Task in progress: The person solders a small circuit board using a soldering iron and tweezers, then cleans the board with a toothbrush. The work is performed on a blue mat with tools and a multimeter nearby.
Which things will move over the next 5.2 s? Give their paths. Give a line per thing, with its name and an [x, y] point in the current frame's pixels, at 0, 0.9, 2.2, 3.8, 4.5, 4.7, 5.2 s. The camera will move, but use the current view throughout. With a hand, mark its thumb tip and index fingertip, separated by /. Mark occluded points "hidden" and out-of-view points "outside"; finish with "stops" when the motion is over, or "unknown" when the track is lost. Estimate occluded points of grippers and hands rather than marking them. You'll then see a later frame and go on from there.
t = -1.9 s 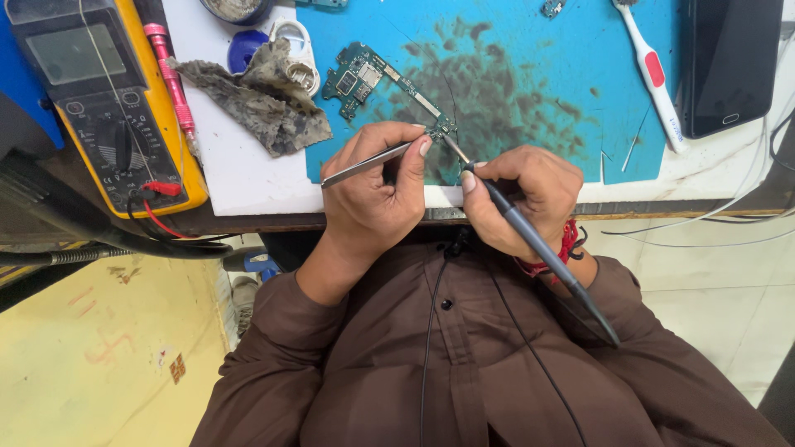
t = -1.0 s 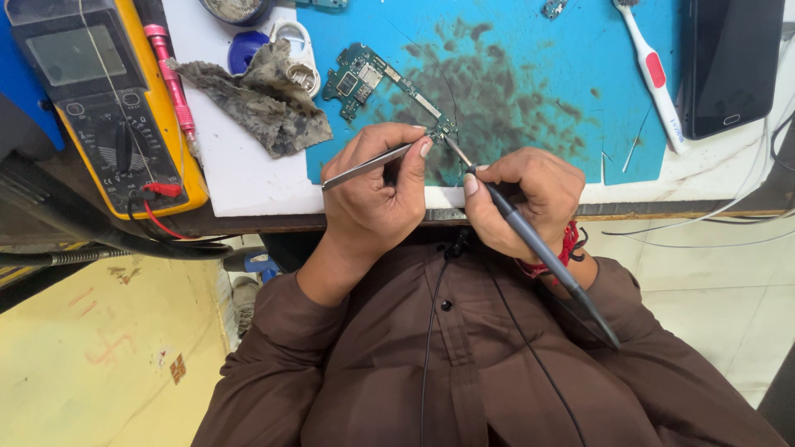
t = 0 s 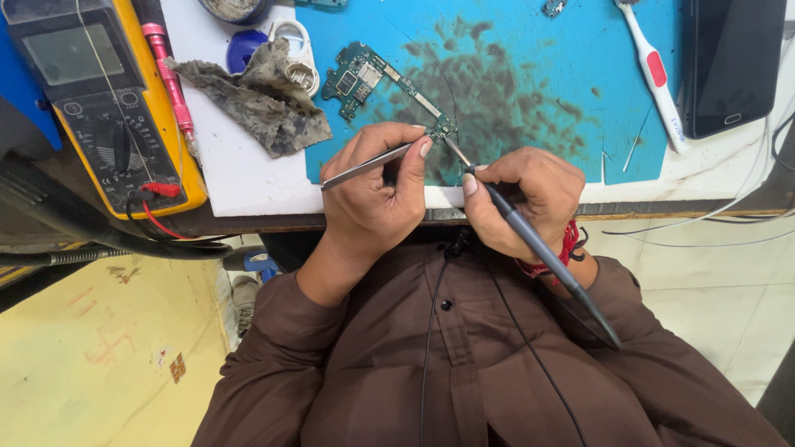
metal tweezers: [375, 163] [375, 162] [378, 161] [236, 295] [283, 274] [344, 230] [637, 129]
left hand: [425, 141]/[415, 136] [425, 140]/[414, 136] [426, 140]/[415, 135] [293, 270]/[282, 258] [332, 255]/[331, 247] [389, 241]/[386, 232] [460, 179]/[441, 151]

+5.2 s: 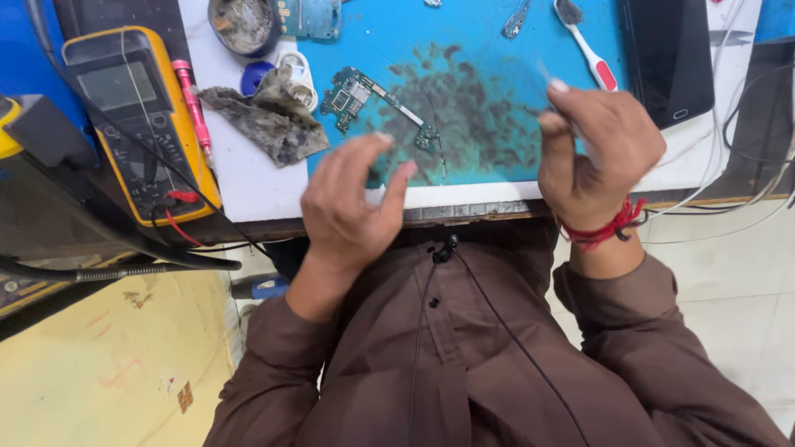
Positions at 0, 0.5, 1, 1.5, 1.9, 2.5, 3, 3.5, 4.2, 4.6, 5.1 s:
metal tweezers: [553, 89] [441, 48] stops
small green circuit board: [371, 98] [371, 98] [347, 88] [354, 90] [341, 89] [357, 104] [369, 134] [373, 146] [373, 139] stops
white and red toothbrush: [602, 72] [571, 62] [455, 142] [472, 143] [446, 137] [467, 103] [494, 133] [477, 139] [459, 117] [469, 125] [447, 117]
left hand: [412, 165]/[389, 139] [395, 152]/[371, 116] [415, 166]/[378, 108] [417, 167]/[376, 109] [417, 169]/[375, 111] [412, 160]/[372, 108] [382, 136]/[370, 125] [381, 132]/[382, 116] [379, 132]/[381, 112] stops
right hand: [540, 111]/[548, 90] [560, 48]/[569, 38] [445, 147]/[416, 129] [440, 145]/[405, 127] [434, 146]/[405, 127] [448, 98]/[446, 88] [474, 136]/[463, 122] [437, 122]/[417, 106] [437, 116]/[419, 100] [439, 120]/[422, 104] [429, 118]/[411, 103]

